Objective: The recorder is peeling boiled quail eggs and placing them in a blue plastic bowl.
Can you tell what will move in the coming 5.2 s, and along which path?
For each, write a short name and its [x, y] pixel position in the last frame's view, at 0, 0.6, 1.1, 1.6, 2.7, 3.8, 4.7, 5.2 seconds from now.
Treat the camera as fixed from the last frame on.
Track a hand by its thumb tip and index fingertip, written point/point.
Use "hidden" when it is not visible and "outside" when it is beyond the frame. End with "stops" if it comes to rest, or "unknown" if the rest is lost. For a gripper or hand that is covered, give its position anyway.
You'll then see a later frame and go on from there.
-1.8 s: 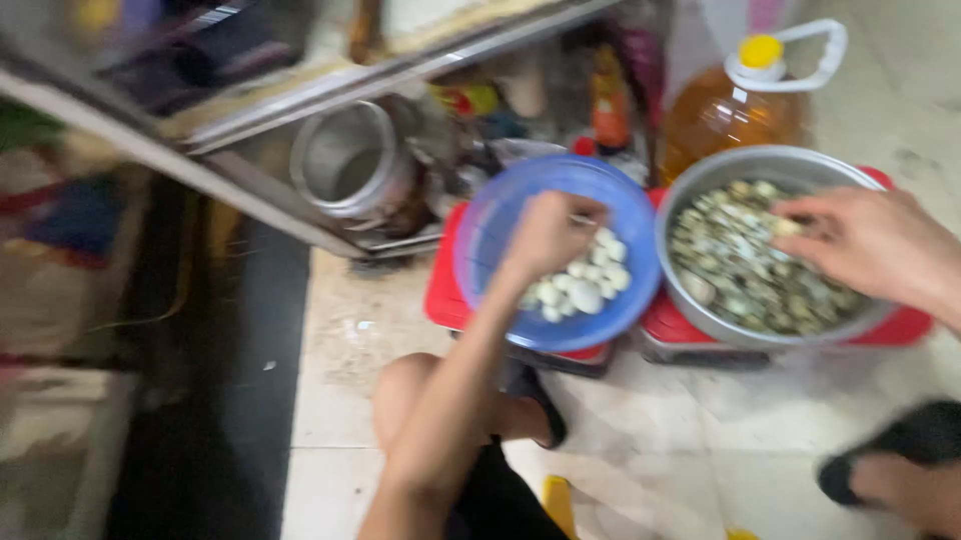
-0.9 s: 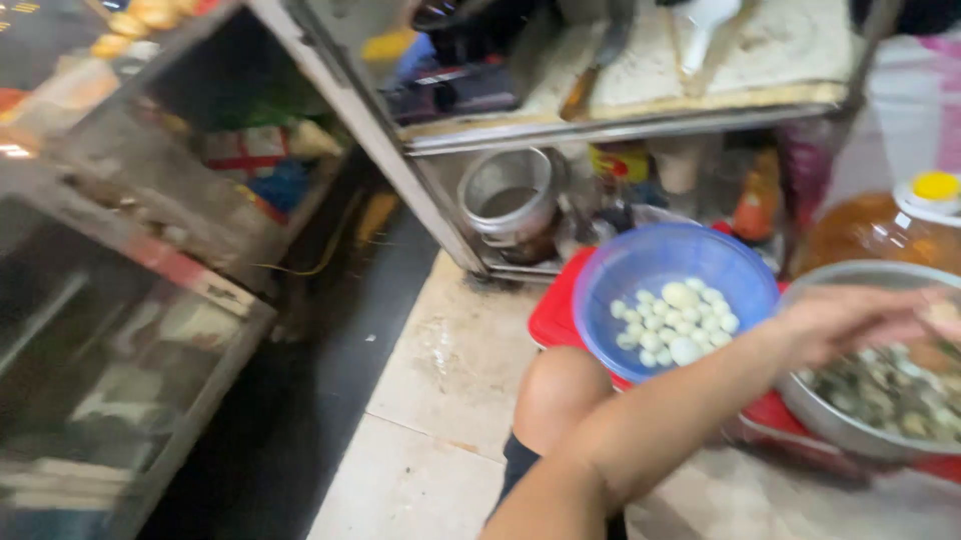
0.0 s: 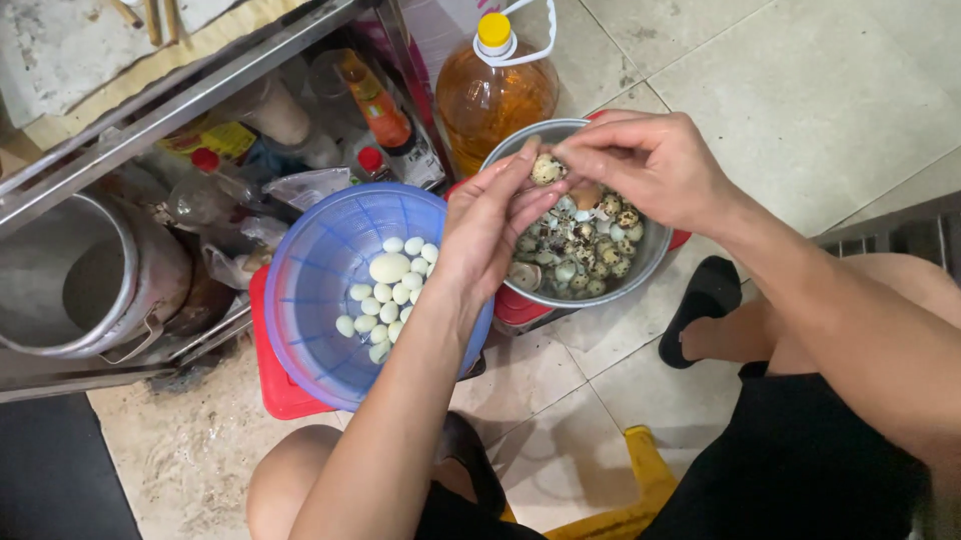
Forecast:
quail egg: [548, 170] [557, 176] [552, 180] [560, 179] [565, 178] stops
left hand: [522, 157]/[546, 147] [537, 166]/[554, 154] [538, 162]/[553, 158] [542, 167]/[555, 162] [547, 176]/[551, 154] [540, 175]/[549, 156] [545, 181]/[554, 150] [551, 188]/[557, 157]
right hand: [575, 161]/[561, 155] [592, 165]/[585, 153] [588, 180]/[574, 162] [597, 177]/[588, 161] [600, 175]/[593, 160] [597, 182]/[588, 161] [597, 181]/[590, 163] [601, 177]/[598, 169]

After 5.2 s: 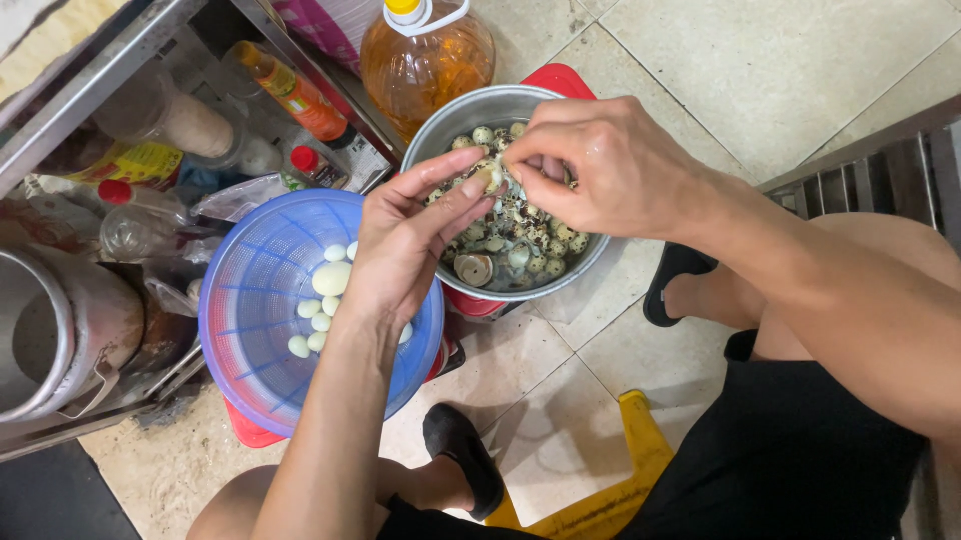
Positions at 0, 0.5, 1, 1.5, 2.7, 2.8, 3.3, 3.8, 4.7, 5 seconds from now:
quail egg: [488, 177] [469, 171] [480, 183] [484, 191] [477, 192] [477, 193] [483, 191] [470, 177] stops
left hand: [469, 189]/[473, 152] [453, 175]/[473, 143] [494, 200]/[486, 155] [501, 204]/[490, 162] [494, 204]/[489, 170] [494, 206]/[489, 171] [500, 206]/[492, 169] [492, 200]/[476, 153] [495, 195]/[480, 169] [497, 193]/[479, 165]
right hand: [518, 171]/[514, 162] [523, 176]/[524, 165] [513, 185]/[500, 165] [521, 191]/[507, 179] [516, 199]/[498, 180] [515, 200]/[499, 179] [518, 195]/[507, 180] [527, 178]/[517, 159] [514, 193]/[500, 175] [517, 190]/[503, 176]

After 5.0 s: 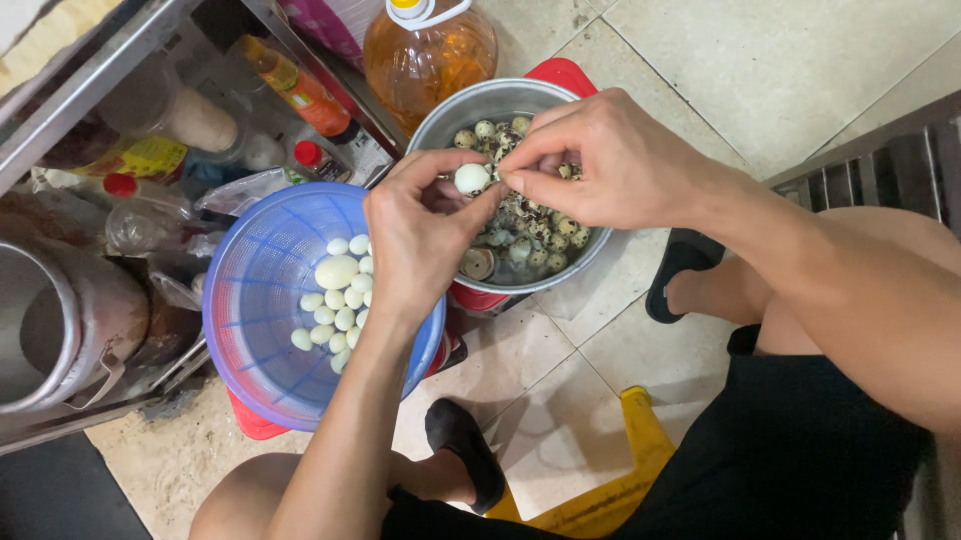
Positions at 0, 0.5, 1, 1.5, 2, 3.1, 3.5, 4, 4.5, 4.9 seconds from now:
quail egg: [471, 179] [480, 179] [457, 164] [460, 163] [477, 175] [458, 162] [450, 164] [478, 170] [475, 171] [467, 169]
left hand: [500, 188]/[481, 160] [506, 193]/[489, 162] [482, 191]/[472, 139] [481, 188]/[467, 136] [500, 186]/[490, 158] [482, 183]/[458, 141] [479, 172]/[460, 140] [499, 184]/[486, 139] [496, 189]/[486, 145] [487, 190]/[476, 135]
right hand: [520, 185]/[506, 170] [525, 183]/[514, 174] [535, 167]/[523, 153] [531, 179]/[528, 158] [519, 183]/[503, 161] [529, 156]/[516, 144] [527, 155]/[511, 130] [518, 176]/[506, 156] [529, 172]/[520, 152] [548, 157]/[538, 138]

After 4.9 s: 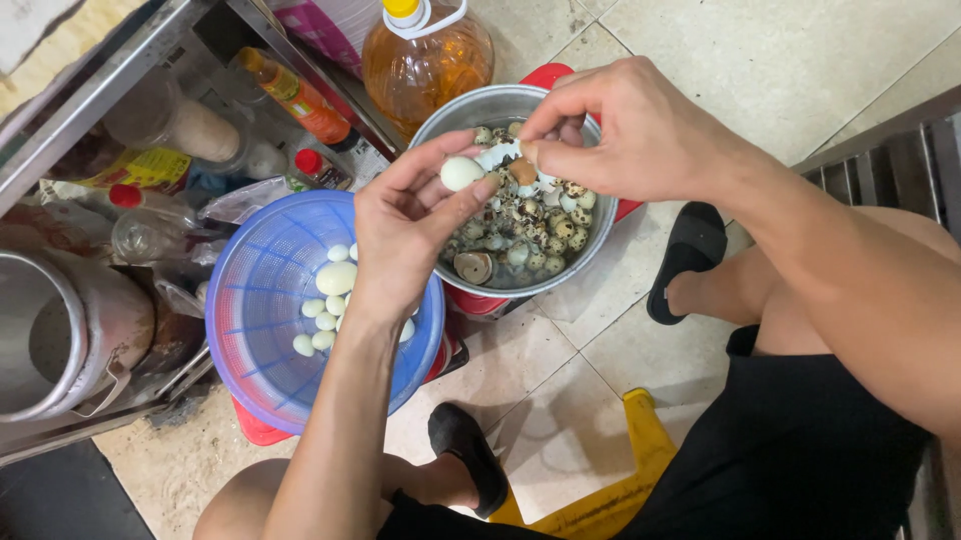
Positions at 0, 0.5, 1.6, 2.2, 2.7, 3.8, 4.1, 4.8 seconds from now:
quail egg: [461, 172] [430, 184] [453, 193] hidden hidden hidden hidden hidden
quail egg: hidden hidden hidden hidden [500, 187] [471, 166] stops
left hand: [481, 193]/[469, 139] [416, 155]/[444, 157] [467, 197]/[457, 176] [374, 230]/[348, 218] [478, 192]/[492, 180] [448, 151]/[477, 158] [445, 148]/[474, 179] [451, 154]/[477, 179]
right hand: [541, 159]/[531, 141] [545, 159]/[534, 147] [515, 193]/[516, 172] [585, 243]/[575, 230] [512, 198]/[497, 172] [487, 167]/[481, 148] [496, 147]/[489, 135] [507, 150]/[502, 144]

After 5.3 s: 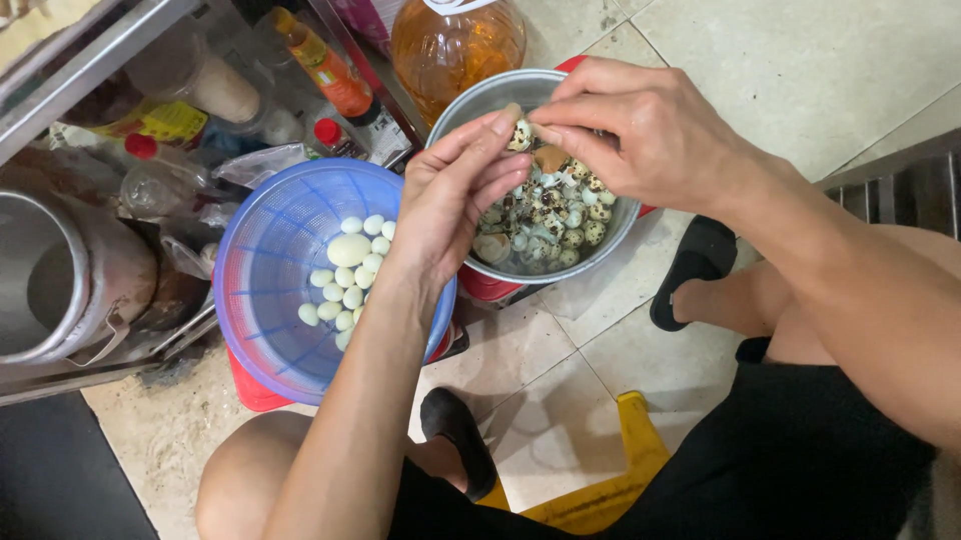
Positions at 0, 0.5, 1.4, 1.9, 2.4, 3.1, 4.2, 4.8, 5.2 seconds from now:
quail egg: [520, 135] [528, 140] [530, 134] [524, 135] [525, 141] [493, 138] [509, 148] stops
left hand: [490, 131]/[508, 112] [499, 140]/[514, 116] [502, 146]/[516, 120] [498, 148]/[509, 116] [493, 152]/[505, 126] [518, 155]/[507, 115] [532, 164]/[519, 132] [526, 163]/[514, 129] [528, 163]/[516, 138]
right hand: [552, 134]/[541, 117] [569, 120]/[557, 111] [568, 131]/[556, 115] [558, 142]/[547, 123] [565, 136]/[554, 123] [559, 141]/[547, 120] [552, 147]/[547, 137] [545, 160]/[536, 141] [550, 157]/[541, 142]

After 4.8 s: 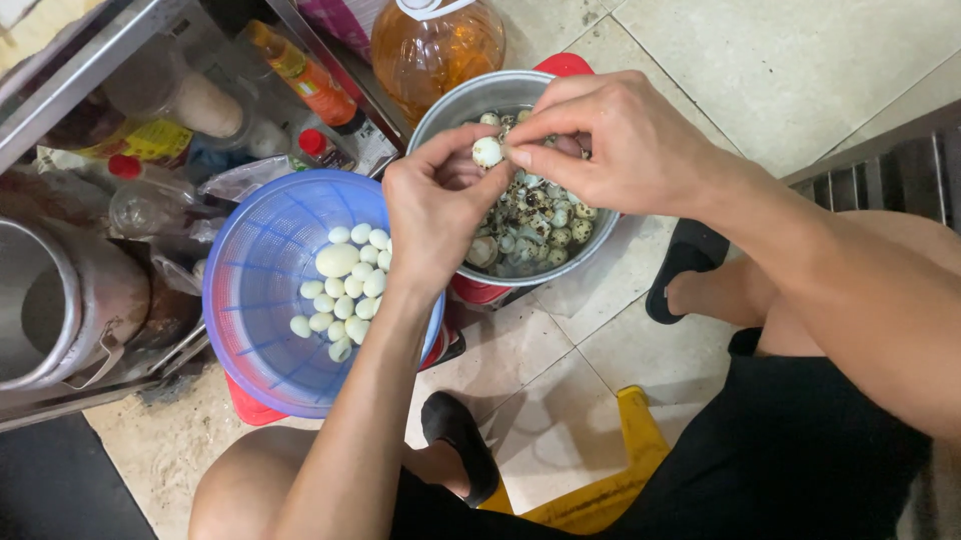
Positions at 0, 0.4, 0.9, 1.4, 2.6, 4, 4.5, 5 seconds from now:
quail egg: [486, 152] [491, 156] [493, 158] [477, 150] [486, 151] [483, 155] [474, 134] [464, 139]
left hand: [509, 165]/[496, 131] [511, 165]/[498, 141] [514, 169]/[499, 143] [500, 164]/[476, 115] [504, 170]/[494, 130] [508, 174]/[489, 120] [479, 160]/[479, 102] [487, 156]/[474, 113]
right hand: [526, 162]/[516, 144] [531, 159]/[521, 144] [532, 162]/[519, 148] [544, 139]/[537, 125] [533, 151]/[527, 137] [541, 144]/[535, 130] [560, 143]/[550, 131] [540, 154]/[522, 133]

